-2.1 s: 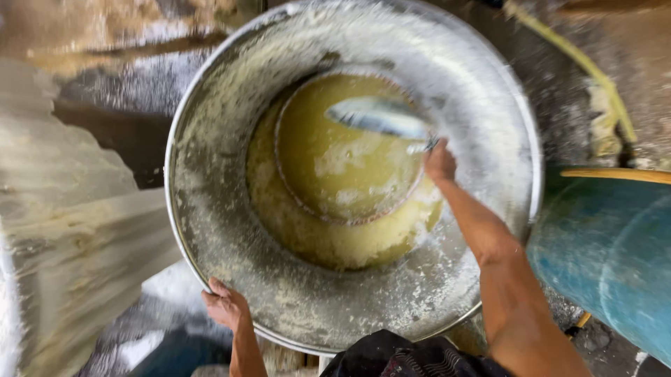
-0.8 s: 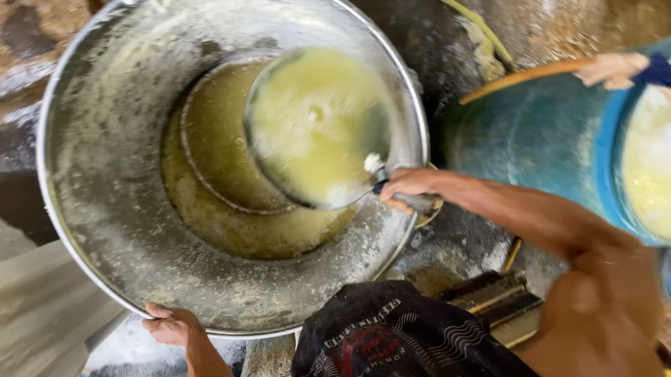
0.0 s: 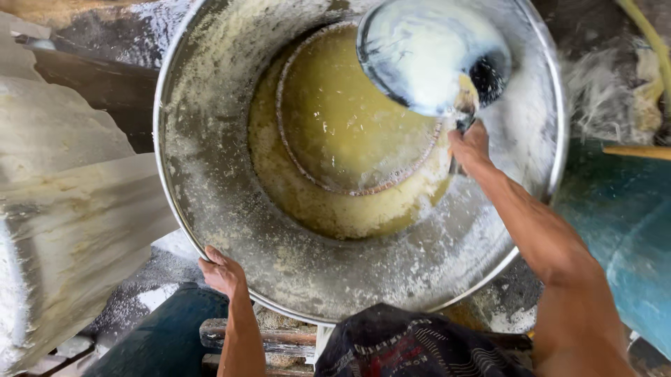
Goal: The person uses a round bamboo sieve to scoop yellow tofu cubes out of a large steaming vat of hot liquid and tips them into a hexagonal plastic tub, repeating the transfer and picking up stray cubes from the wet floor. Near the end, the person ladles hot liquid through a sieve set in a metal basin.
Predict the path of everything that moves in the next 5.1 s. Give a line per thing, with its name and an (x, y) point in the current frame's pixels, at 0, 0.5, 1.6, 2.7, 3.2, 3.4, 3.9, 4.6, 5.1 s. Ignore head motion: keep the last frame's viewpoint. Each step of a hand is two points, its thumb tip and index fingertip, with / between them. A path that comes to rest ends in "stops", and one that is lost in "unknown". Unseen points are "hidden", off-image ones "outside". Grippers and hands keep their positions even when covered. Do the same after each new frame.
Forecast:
large metal ladle: (433, 57) (378, 126) (642, 141) (376, 122) (372, 142) (487, 137) (532, 58) (387, 104) (350, 141)
left hand: (208, 247)/(213, 257) (207, 260)/(212, 273) unknown
right hand: (453, 130)/(462, 127) (401, 164)/(406, 166) (539, 229)/(528, 236) (394, 166)/(395, 170) (416, 204)/(426, 216) (506, 225)/(513, 242) (487, 165)/(483, 177) (408, 141)/(414, 146) (386, 192)/(392, 200)

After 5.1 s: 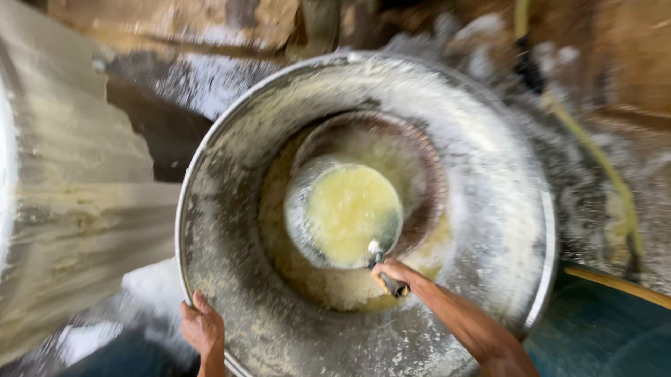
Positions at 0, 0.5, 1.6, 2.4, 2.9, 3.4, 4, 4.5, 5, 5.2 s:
large metal ladle: (351, 215) (598, 272) (387, 197) (510, 237) (518, 204) (447, 165) (360, 213) (401, 213) (657, 322) outside
round bamboo sieve: (367, 186) (367, 186) (367, 186) (367, 186) (367, 186) (367, 186) (370, 195) (363, 192) (390, 192) (393, 202)
left hand: (198, 291)/(196, 307) (204, 272)/(203, 287) (190, 310)/(188, 324) (202, 268)/(194, 278) (260, 255)/(244, 243) (303, 250)/(293, 255) (312, 256)/(307, 257) (324, 237)/(324, 241) (367, 209)/(363, 218) (361, 223)/(359, 230)
right hand: (375, 271)/(380, 281) (544, 354)/(527, 356) (400, 235)/(402, 239) (502, 335)/(508, 356) (458, 287)/(453, 291) (456, 215)/(473, 215) (370, 264)/(370, 267) (430, 309)/(437, 325) outside outside

